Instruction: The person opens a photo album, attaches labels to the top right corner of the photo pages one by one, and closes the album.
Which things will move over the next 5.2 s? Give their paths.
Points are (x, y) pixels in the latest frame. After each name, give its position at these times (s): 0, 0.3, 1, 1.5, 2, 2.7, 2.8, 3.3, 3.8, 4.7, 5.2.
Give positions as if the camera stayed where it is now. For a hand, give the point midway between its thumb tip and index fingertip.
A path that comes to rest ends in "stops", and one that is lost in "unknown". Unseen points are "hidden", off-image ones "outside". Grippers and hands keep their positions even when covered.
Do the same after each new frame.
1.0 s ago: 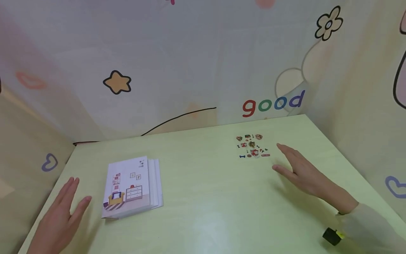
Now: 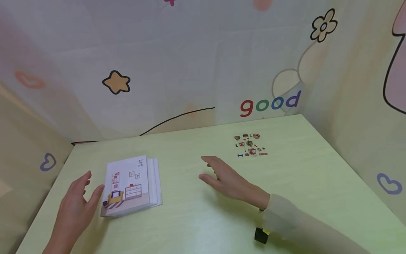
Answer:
white photo album: (130, 186) (130, 186) (130, 186) (130, 186) (132, 186) (133, 186) (133, 186) (137, 187) (143, 189) (161, 191) (168, 192)
left hand: (105, 175) (105, 175) (109, 175) (114, 177) (119, 176) (122, 175) (122, 176) (126, 176) (132, 179) (149, 181) (156, 181)
right hand: (203, 164) (193, 164) (173, 168) (163, 173) (157, 175) (155, 180) (155, 180) (159, 181) (165, 182) (181, 184) (188, 184)

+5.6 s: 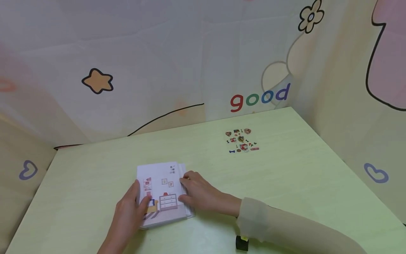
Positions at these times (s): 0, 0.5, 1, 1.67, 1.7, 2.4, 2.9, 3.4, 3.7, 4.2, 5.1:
white photo album: (164, 195) (168, 195) (177, 196) (195, 196) (196, 196) (207, 198) (214, 196) stops
left hand: (151, 183) (156, 184) (165, 185) (183, 187) (184, 188) (194, 190) (200, 189) (205, 192) (210, 194) (219, 202) (225, 205)
right hand: (183, 184) (188, 184) (196, 185) (213, 186) (214, 186) (224, 188) (230, 187) (229, 185) (227, 180) (224, 174) (222, 164)

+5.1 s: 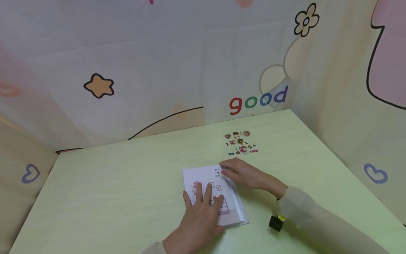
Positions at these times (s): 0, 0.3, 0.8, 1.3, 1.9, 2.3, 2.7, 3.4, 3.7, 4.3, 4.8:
white photo album: (214, 198) (213, 196) (212, 194) (211, 195) (209, 198) (207, 198) (202, 199) (193, 201) (190, 202) stops
left hand: (225, 207) (224, 205) (222, 198) (213, 193) (200, 193) (188, 193) (173, 195) (154, 206) (150, 209) (153, 216) (157, 219)
right hand: (221, 166) (223, 161) (219, 165) (216, 168) (215, 170) stops

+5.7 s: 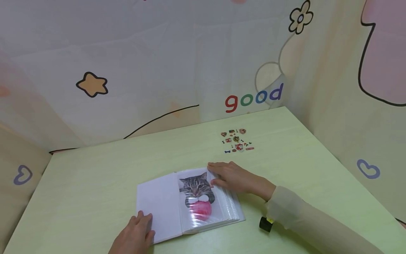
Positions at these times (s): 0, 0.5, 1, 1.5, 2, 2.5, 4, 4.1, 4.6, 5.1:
clear sticker sheet: (237, 140) (237, 140) (237, 140) (237, 140) (237, 140) (237, 140) (237, 140) (237, 141) (238, 142) (243, 151)
small heart-shaped sticker: (223, 134) (223, 134) (223, 134) (223, 134) (223, 134) (223, 134) (223, 134) (223, 134) (225, 135) (229, 144)
left hand: (158, 220) (158, 220) (158, 222) (162, 218) (171, 202) (179, 186) (209, 164) (211, 164) (214, 164) (220, 166)
right hand: (212, 172) (212, 171) (211, 172) (215, 167) (225, 161) (234, 155) (245, 143) (243, 143) (241, 147) (248, 155)

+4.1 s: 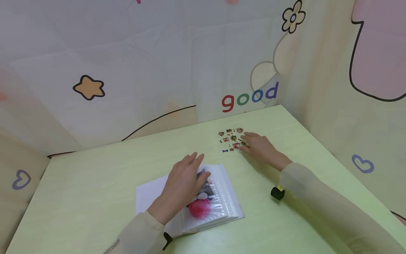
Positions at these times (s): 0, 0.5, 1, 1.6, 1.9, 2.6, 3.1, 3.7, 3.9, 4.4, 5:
clear sticker sheet: (233, 140) (235, 141) (240, 150) (248, 161) (251, 167) (257, 179) (258, 182) (259, 185) stops
small heart-shaped sticker: (221, 133) (222, 135) (226, 143) (233, 153) (236, 160) (240, 170) (242, 173) stops
left hand: (208, 163) (212, 163) (218, 165) (230, 169) (234, 170) (241, 182) (242, 185) stops
right hand: (240, 142) (239, 146) (245, 154) (253, 165) (257, 172) (263, 183) (265, 187) (259, 174) (251, 169) (241, 172) (240, 172)

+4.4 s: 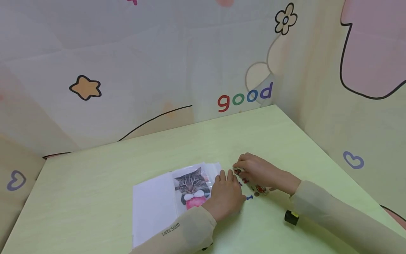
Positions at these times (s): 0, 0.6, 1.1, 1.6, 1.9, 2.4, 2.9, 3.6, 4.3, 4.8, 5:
small heart-shaped sticker: (237, 171) (237, 172) (238, 172) (238, 172) (238, 172) (242, 172) (244, 167) (238, 158) (213, 160) (202, 165) (201, 167)
left hand: (240, 182) (240, 181) (240, 181) (240, 181) (240, 181) (240, 182) (239, 185) (240, 186) (208, 176) (199, 181) (199, 182)
right hand: (237, 170) (236, 170) (237, 171) (237, 169) (237, 169) (240, 168) (245, 164) (238, 155) (214, 157) (204, 160) (202, 162)

